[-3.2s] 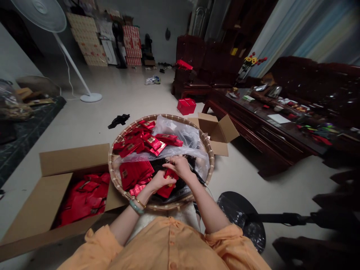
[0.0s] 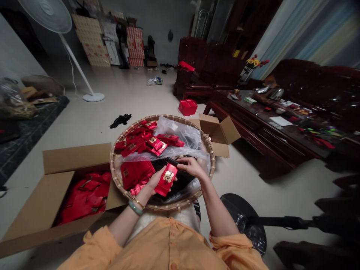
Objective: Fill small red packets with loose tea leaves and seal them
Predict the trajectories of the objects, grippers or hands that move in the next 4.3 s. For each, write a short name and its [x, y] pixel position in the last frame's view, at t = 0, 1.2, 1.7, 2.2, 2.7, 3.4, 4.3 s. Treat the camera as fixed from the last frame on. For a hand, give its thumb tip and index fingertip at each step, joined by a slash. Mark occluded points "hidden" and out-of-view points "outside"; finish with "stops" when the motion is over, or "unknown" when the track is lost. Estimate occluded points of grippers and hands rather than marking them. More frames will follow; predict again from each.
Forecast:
red foil tea packet with gold label: [166, 179] [153, 143] stops
black handheld heat sealer: [181, 165] [191, 170] [192, 171] [191, 170] [191, 172] [194, 176] [194, 176]
left hand: [166, 166]/[175, 174] [152, 138]/[164, 139] [135, 168]/[129, 163] [133, 175]/[130, 166] [135, 176]/[132, 170] unknown
right hand: [177, 167]/[174, 163] [188, 173]/[187, 166] [190, 174]/[192, 166] [191, 174]/[192, 166] [188, 172]/[187, 166] [179, 176]/[176, 171] [178, 178]/[176, 175]

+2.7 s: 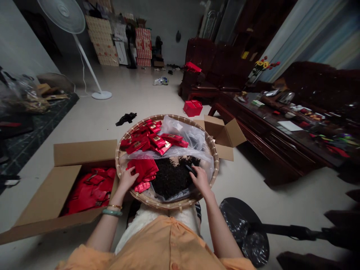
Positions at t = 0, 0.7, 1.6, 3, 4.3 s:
red foil tea packet with gold label: hidden hidden [140, 170] [165, 177] [169, 173]
right hand: [191, 172]/[191, 167] [182, 175]/[180, 171] [181, 178]/[179, 174] [178, 170]/[176, 167] [179, 168]/[179, 160]

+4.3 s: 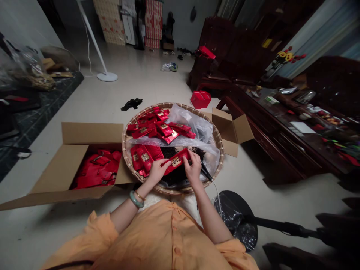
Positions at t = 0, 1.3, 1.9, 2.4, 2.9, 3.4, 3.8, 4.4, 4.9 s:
red foil tea packet with gold label: [176, 161] [179, 164] [177, 164] [176, 164] [178, 164] [172, 159] [167, 158] [167, 159] [168, 161]
left hand: [171, 162]/[172, 160] [171, 163]/[173, 162] [168, 157]/[170, 158] [166, 152]/[169, 154] [174, 169]/[182, 158] [171, 163]/[174, 152] [169, 161]/[170, 150] [172, 162]/[167, 147] [167, 163]/[171, 153]
right hand: [187, 157]/[187, 150] [183, 166]/[181, 164] [186, 165]/[177, 164] [187, 161]/[176, 165] [185, 156]/[174, 158] [201, 151]/[185, 157] [192, 162]/[190, 159] [178, 157]/[185, 154] [180, 159]/[183, 156]

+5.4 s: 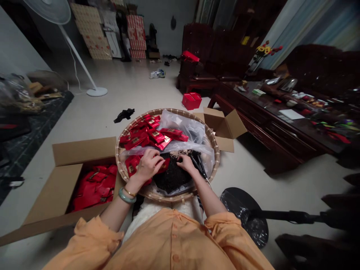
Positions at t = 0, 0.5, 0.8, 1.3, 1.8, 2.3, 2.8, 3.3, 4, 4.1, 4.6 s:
red foil tea packet with gold label: [164, 164] [166, 166] [164, 168] [176, 160] [176, 162] [176, 162] [176, 163] [176, 163] [177, 163] [177, 163] [174, 164]
left hand: [163, 161]/[162, 160] [168, 163]/[170, 162] [166, 160]/[167, 161] [180, 160]/[180, 161] [179, 161]/[179, 161] [177, 160]/[179, 161] [176, 160]/[177, 160] [175, 162]/[176, 161] [173, 162]/[176, 161] [174, 164]/[178, 162] [172, 163]/[174, 163]
right hand: [178, 163]/[178, 161] [187, 154]/[184, 155] [188, 153]/[185, 154] [193, 140]/[186, 141] [193, 142]/[181, 145] [191, 144]/[180, 147] [182, 157]/[177, 154] [177, 157]/[176, 153] [180, 159]/[178, 158] [180, 158]/[178, 158] [179, 163]/[176, 159]

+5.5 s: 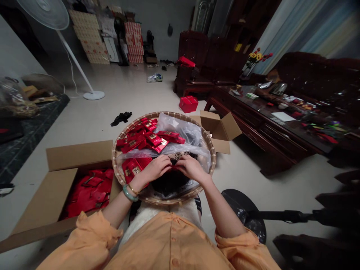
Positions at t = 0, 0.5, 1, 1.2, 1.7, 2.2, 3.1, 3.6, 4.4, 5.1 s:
left hand: [171, 167]/[173, 168] [171, 166]/[173, 167] [171, 169]/[175, 170] [170, 169]/[174, 170] [170, 165]/[174, 166] [168, 164]/[173, 163] [169, 165]/[168, 164] [170, 157]/[172, 155] [176, 170]/[176, 165] [171, 159]/[175, 161]
right hand: [176, 167]/[174, 167] [180, 158]/[178, 161] unknown

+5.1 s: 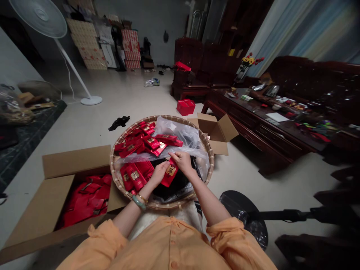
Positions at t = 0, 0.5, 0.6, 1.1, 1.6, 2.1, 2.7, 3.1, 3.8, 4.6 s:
red foil tea packet with gold label: [170, 173] [168, 175] [168, 174] [165, 174] [162, 172] [163, 173] [166, 180] stops
black handheld heat sealer: [195, 168] [195, 168] [195, 168] [192, 164] [190, 166] [191, 166] [179, 164] [178, 162] [181, 159] [177, 163]
left hand: [170, 162]/[173, 164] [176, 172]/[174, 168] [175, 172]/[173, 168] [171, 170]/[170, 167] [170, 170]/[168, 167] [170, 170]/[167, 168] [175, 175]/[173, 173] [163, 163]/[173, 174] stops
right hand: [169, 153]/[177, 162] [172, 154]/[174, 162] [178, 152]/[176, 158] [191, 169]/[194, 161] [190, 170]/[193, 164] [191, 172]/[191, 164] [177, 166]/[175, 165] [177, 164]/[174, 162] [180, 161]/[177, 159] [176, 165]/[173, 161]

